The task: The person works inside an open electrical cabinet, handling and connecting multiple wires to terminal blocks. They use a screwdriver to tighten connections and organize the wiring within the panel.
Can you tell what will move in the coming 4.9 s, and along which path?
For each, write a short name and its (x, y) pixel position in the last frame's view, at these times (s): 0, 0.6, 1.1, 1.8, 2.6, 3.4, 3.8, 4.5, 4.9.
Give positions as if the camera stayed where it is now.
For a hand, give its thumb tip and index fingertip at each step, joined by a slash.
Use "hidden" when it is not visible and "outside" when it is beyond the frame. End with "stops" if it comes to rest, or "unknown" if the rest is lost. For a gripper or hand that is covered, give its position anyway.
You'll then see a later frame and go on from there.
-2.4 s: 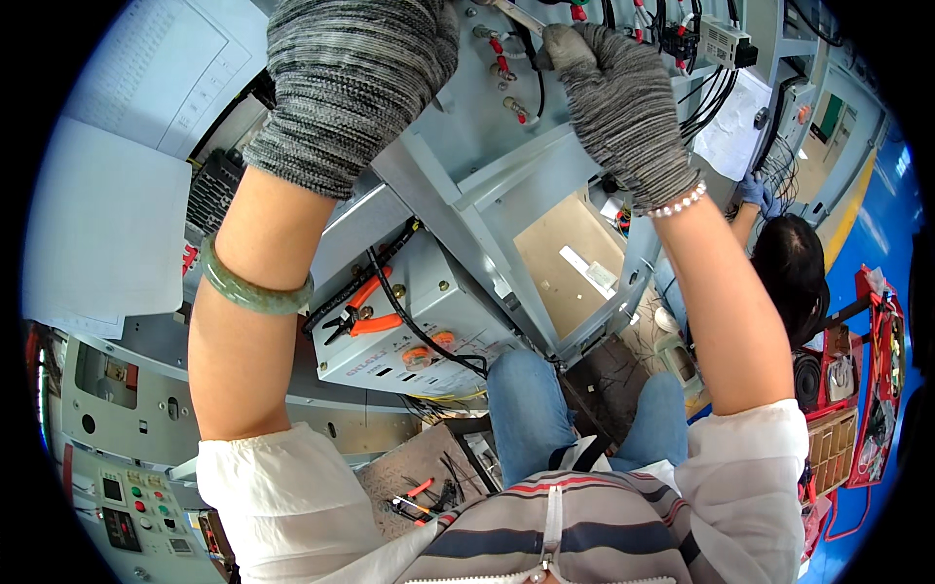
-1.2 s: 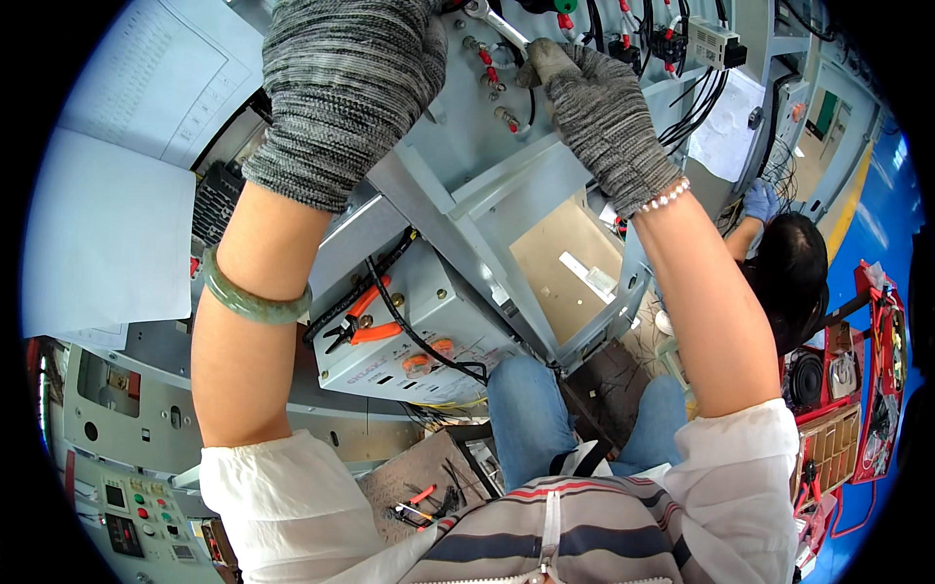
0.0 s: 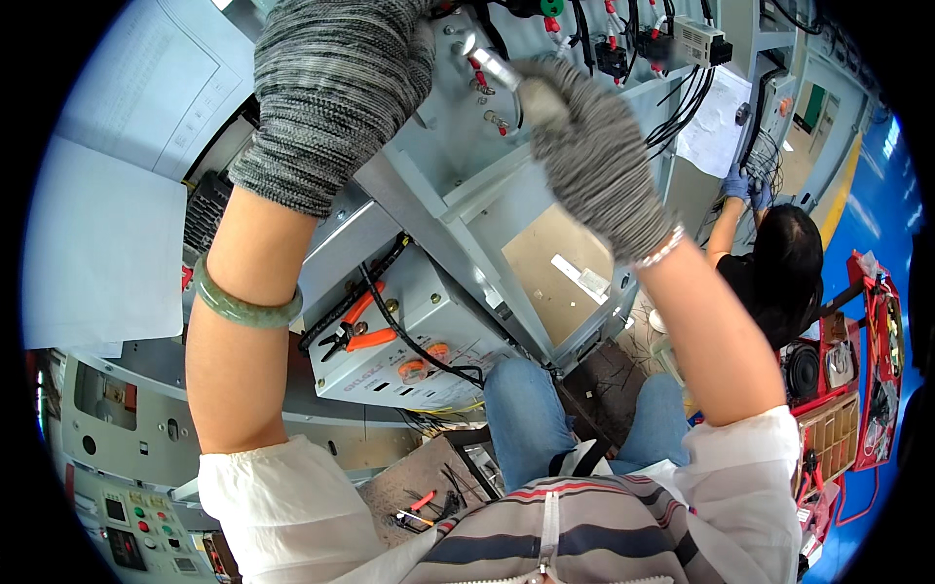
small silver wrench: (497, 67) (508, 10) (503, 8) (463, 58) hidden hidden (539, 9) stops
right hand: (515, 92)/(511, 79) (533, 17)/(543, 20) (527, 15)/(538, 14) (475, 67)/(459, 92) (470, 15)/(487, 29) (459, 18)/(470, 18) (462, 19)/(478, 21) (464, 20)/(481, 21) (460, 18)/(469, 15)

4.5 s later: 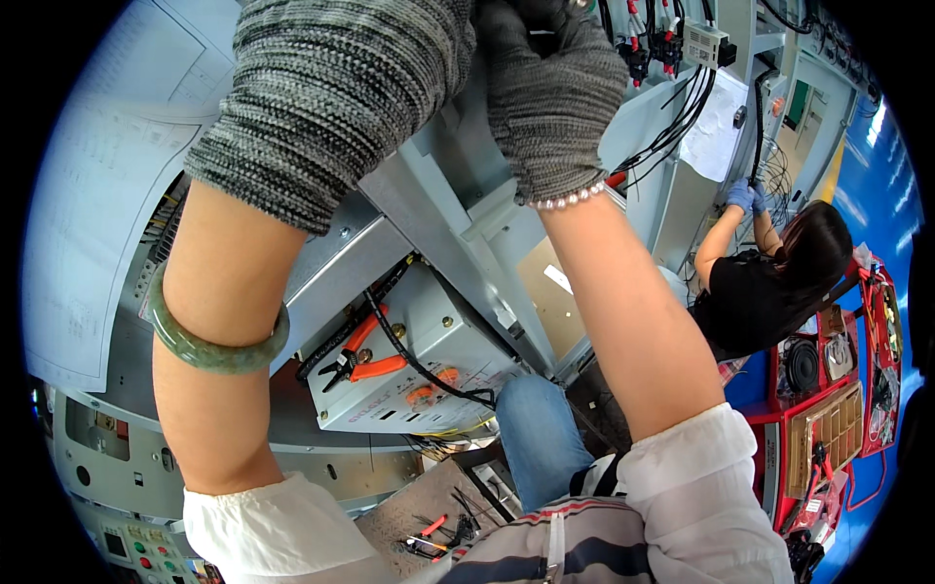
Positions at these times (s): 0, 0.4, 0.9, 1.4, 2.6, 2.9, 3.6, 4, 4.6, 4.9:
small silver wrench: (576, 4) (576, 7) hidden hidden (569, 7) (553, 11) (520, 20) (560, 4) hidden hidden
left hand: (444, 2)/outside outside (441, 2)/outside outside outside (443, 2)/outside (430, 7)/outside (448, 4)/outside outside outside
right hand: (487, 12)/(505, 14) (481, 9)/(490, 8) (487, 8)/(501, 2) (497, 4)/outside (502, 2)/outside (491, 9)/(503, 9) (516, 30)/(525, 17) (514, 16)/(530, 22) outside outside

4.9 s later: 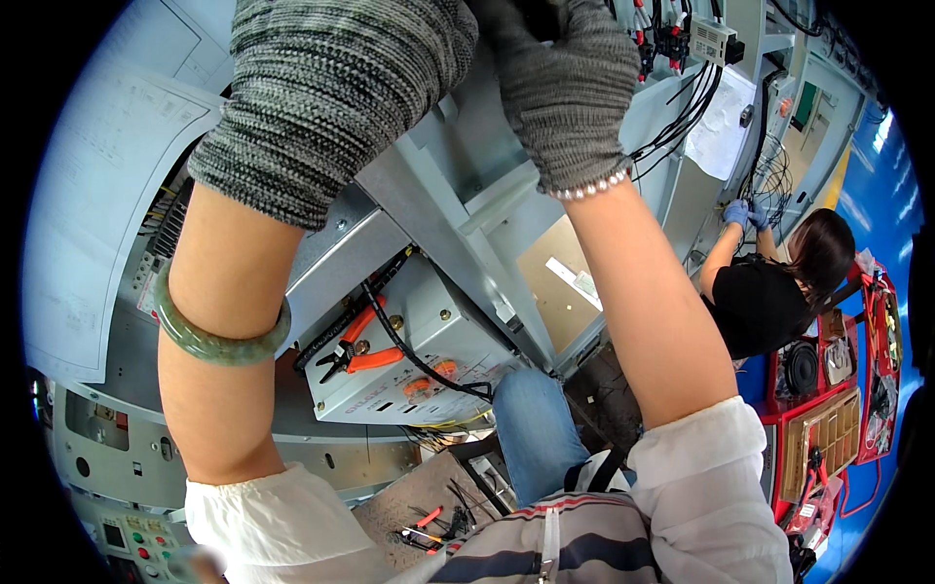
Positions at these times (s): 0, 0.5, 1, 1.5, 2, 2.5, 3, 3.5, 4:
small silver wrench: hidden hidden hidden (535, 2) (540, 25) (545, 47) (549, 68) (494, 15) (491, 1)
left hand: outside outside outside outside outside outside (421, 8)/outside (430, 7)/outside (431, 3)/outside
right hand: outside outside/(495, 14) (485, 4)/outside (479, 5)/outside (465, 7)/(480, 9) outside (516, 74)/(529, 73) (499, 21)/(501, 28) (493, 3)/(494, 18)

